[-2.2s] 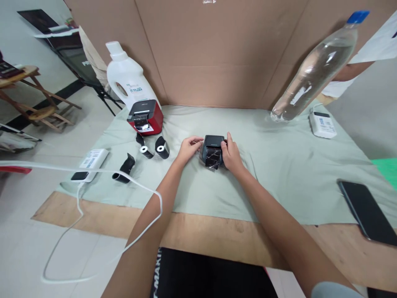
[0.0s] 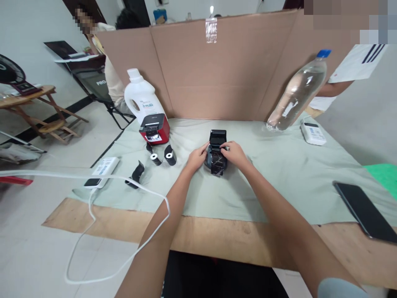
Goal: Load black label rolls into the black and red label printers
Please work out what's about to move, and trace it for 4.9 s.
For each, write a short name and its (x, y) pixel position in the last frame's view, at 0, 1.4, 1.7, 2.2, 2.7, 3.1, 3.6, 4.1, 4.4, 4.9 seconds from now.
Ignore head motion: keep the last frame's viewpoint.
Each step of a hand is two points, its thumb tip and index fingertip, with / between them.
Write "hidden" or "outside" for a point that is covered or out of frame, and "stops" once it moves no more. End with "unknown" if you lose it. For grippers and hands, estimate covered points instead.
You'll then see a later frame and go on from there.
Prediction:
black label roll: (216, 156) (143, 172) (148, 177) stops
black label roll: (155, 158) hidden hidden (155, 153) (203, 155) (216, 152) stops
right hand: (222, 149)/(219, 147) (138, 170)/(145, 164) (139, 169)/(150, 164) (152, 158)/(152, 155) (206, 150)/(203, 146) (219, 144)/(214, 144) (219, 144)/(213, 145) (218, 146)/(214, 147) (221, 146)/(217, 145) (223, 141)/(224, 134)

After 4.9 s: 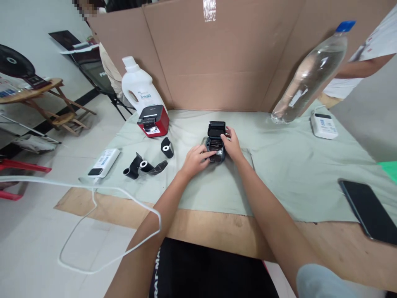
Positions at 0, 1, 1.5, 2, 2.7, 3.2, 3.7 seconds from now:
left hand: (210, 157)/(216, 151) (209, 164)/(215, 161) stops
right hand: (221, 134)/(224, 126) (220, 141)/(217, 134) (216, 142)/(219, 135) (216, 145)/(219, 138) (214, 145)/(220, 136) (204, 148)/(215, 141) (206, 145)/(214, 141)

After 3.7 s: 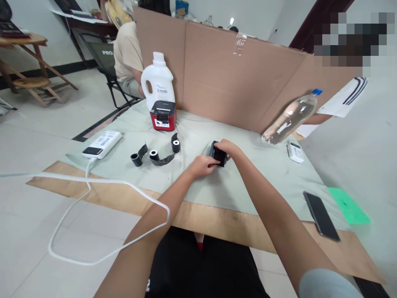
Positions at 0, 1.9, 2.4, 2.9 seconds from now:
black label printer: (218, 154) (282, 161) stops
red label printer: (163, 116) (163, 116) (164, 114) (209, 119)
left hand: (214, 166)/(220, 163) (152, 112)/(152, 106) (154, 111)/(155, 113) (197, 114)/(200, 119)
right hand: (212, 148)/(218, 146) (175, 126)/(179, 117) unknown

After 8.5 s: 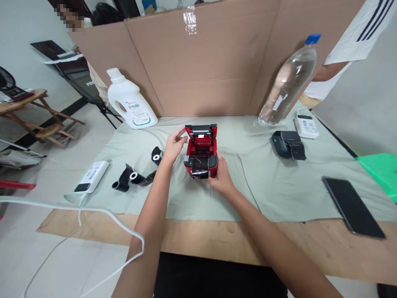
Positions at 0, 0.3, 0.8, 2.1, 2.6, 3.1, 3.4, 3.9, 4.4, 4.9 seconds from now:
black label roll: (200, 163) (200, 163) (200, 163) (133, 139) (122, 137) (140, 134) (144, 135) (144, 135) (143, 133) (140, 133)
left hand: (188, 138)/(187, 126) (188, 139)/(188, 125) (186, 136)/(190, 135) (127, 139)/(127, 140) (120, 135)/(119, 138) (142, 136)/(139, 136) (146, 138)/(143, 140) (143, 137)/(135, 132) (138, 146)/(136, 141) (139, 136)/(135, 133)

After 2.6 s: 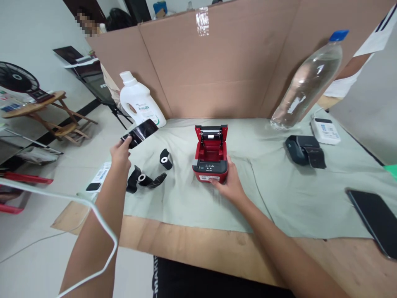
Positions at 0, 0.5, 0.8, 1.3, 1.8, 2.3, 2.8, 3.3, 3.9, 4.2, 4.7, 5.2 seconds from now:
black label roll: (131, 184) (131, 184) (131, 184) (131, 184) (131, 184) (131, 184) (131, 184) (126, 186) (142, 151) (174, 133) (211, 136) (207, 151)
black label roll: (131, 139) (149, 136) (153, 137) (153, 137) (152, 135) (150, 136) (146, 165) stops
left hand: (130, 137)/(129, 140) (151, 138)/(147, 138) (154, 140)/(151, 141) (152, 139)/(144, 134) (147, 148)/(145, 143) (148, 138)/(144, 135) (148, 166)/(146, 163) (130, 184)/(123, 182) (142, 153)/(148, 154) (165, 131)/(181, 123) (207, 139)/(209, 128) (206, 143)/(210, 141)

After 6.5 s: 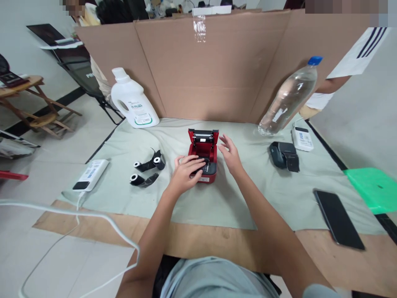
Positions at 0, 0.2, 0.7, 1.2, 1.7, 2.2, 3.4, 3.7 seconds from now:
left hand: (202, 169)/(207, 165) (201, 170)/(206, 168) (191, 162)/(192, 154) (190, 159)/(191, 152) stops
right hand: (218, 144)/(221, 134) (216, 142)/(216, 138) (214, 162)/(217, 147) (213, 161)/(216, 146) (214, 158)/(216, 147) unknown

